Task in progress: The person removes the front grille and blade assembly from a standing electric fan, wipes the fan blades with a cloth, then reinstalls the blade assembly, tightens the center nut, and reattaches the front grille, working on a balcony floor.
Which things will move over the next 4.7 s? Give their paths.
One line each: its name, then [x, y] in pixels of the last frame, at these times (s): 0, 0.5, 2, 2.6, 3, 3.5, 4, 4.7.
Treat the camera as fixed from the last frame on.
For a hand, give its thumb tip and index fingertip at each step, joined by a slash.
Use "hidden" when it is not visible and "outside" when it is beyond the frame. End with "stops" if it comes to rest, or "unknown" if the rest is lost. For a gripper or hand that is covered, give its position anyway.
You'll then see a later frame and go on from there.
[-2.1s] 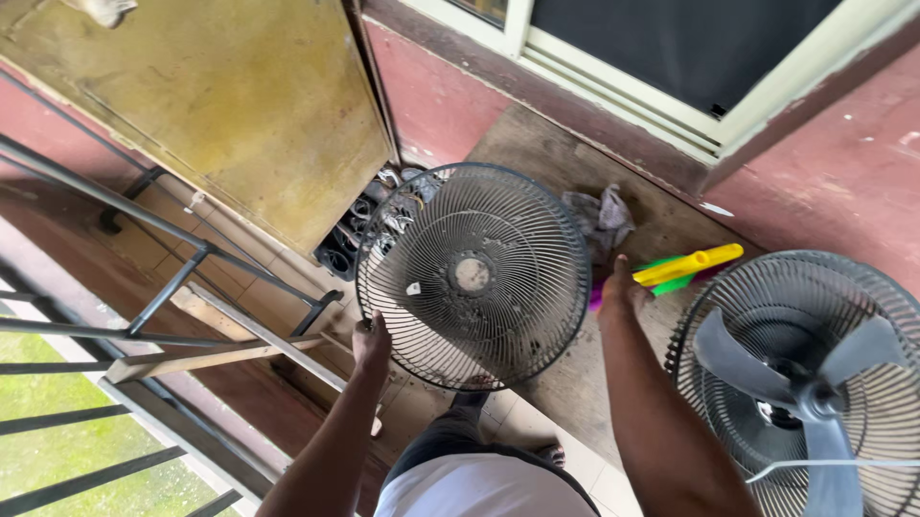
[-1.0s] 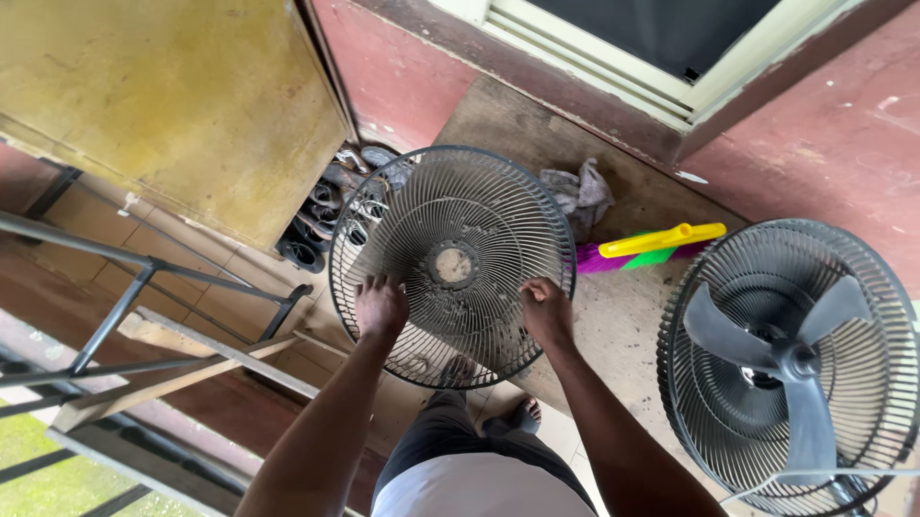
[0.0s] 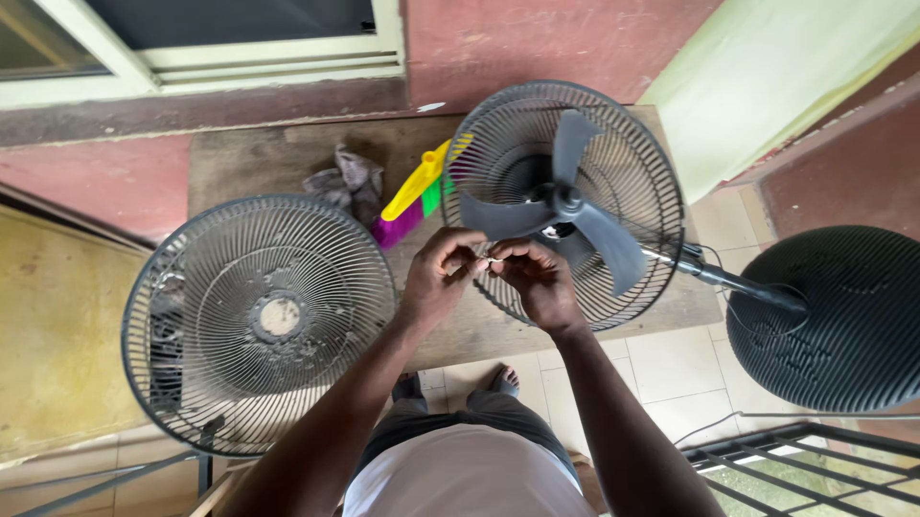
dark three-blade fan propeller: [565, 203] [565, 203] [565, 203] [565, 203] [564, 186] [594, 160] [599, 152] [595, 177]
black center nut: [569, 200] [569, 200] [569, 200] [569, 200] [569, 200] [569, 200] [569, 200] [580, 177]
small white scrap: [489, 260] [562, 242] [547, 229] [564, 237] [562, 220] [598, 214] hidden hidden
left hand: [483, 264]/[482, 241] [567, 247]/[573, 240] [554, 240]/[549, 234] [584, 237]/[576, 238] [577, 212]/[568, 210] [622, 200]/[608, 202] [625, 186]/[612, 181] [578, 203]/[567, 182]
right hand: [496, 269]/[497, 258] [591, 255]/[586, 245] [564, 240]/[565, 236] [616, 245]/[609, 239] [610, 231]/[609, 219] [635, 210]/[623, 201] [636, 184]/[624, 184] [579, 161]/[598, 168]

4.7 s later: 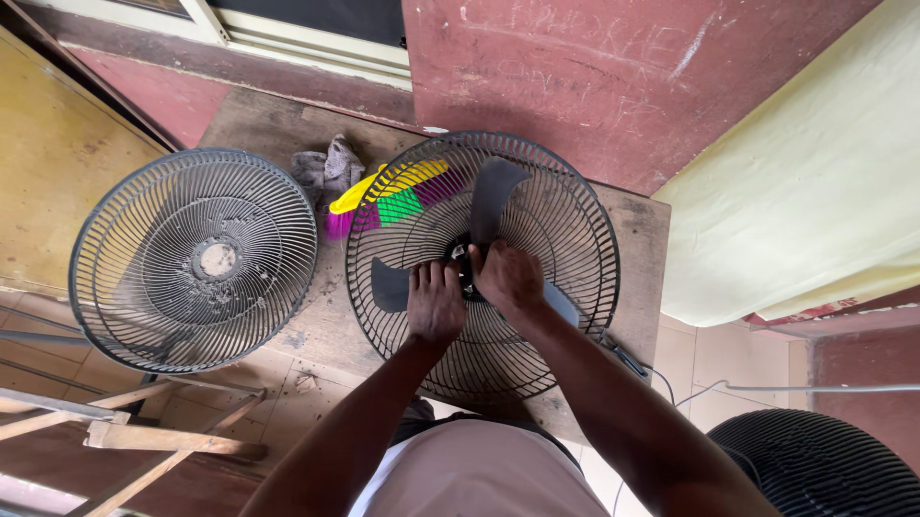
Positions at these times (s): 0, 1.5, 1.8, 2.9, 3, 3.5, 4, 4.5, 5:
small white scrap: hidden hidden hidden [465, 279] [462, 275] [446, 267] [448, 278] [449, 275] [444, 272]
left hand: [456, 288]/[452, 263] [458, 297]/[456, 269] [457, 302]/[458, 272] [469, 298]/[456, 270] [472, 300]/[454, 269] [444, 273]/[442, 256] [446, 286]/[442, 269] [445, 280]/[442, 269] [444, 275]/[437, 262]
right hand: [473, 247]/[497, 261] [477, 253]/[488, 256] [474, 253]/[499, 261] [487, 254]/[491, 251] [477, 239]/[487, 254] [472, 260]/[485, 257] [462, 244]/[483, 257] [470, 238]/[486, 256] [475, 266]/[489, 251]

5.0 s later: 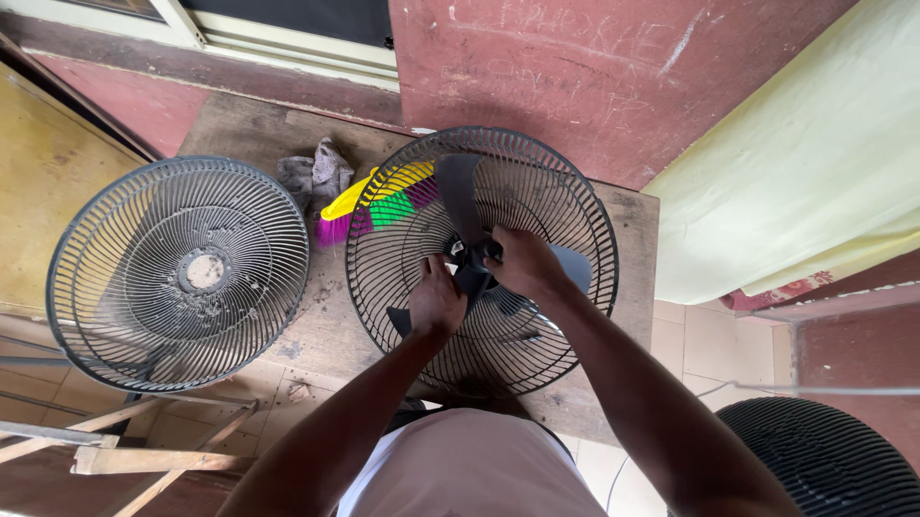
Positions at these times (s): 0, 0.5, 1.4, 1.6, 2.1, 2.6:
dark three-blade fan propeller: [480, 258] [489, 255] [481, 263] [477, 266] [504, 229] [484, 202]
black center nut: [490, 251] [532, 237] hidden hidden hidden hidden
left hand: [450, 272]/[442, 259] [447, 273]/[436, 251] [451, 262]/[442, 252] [445, 259]/[453, 258] [454, 264]/[460, 254] [393, 271]/[403, 266]
right hand: [483, 261]/[496, 245] [526, 240]/[542, 237] [482, 225]/[491, 229] [470, 221]/[478, 230] [493, 170]/[513, 172] [497, 149]/[509, 157]

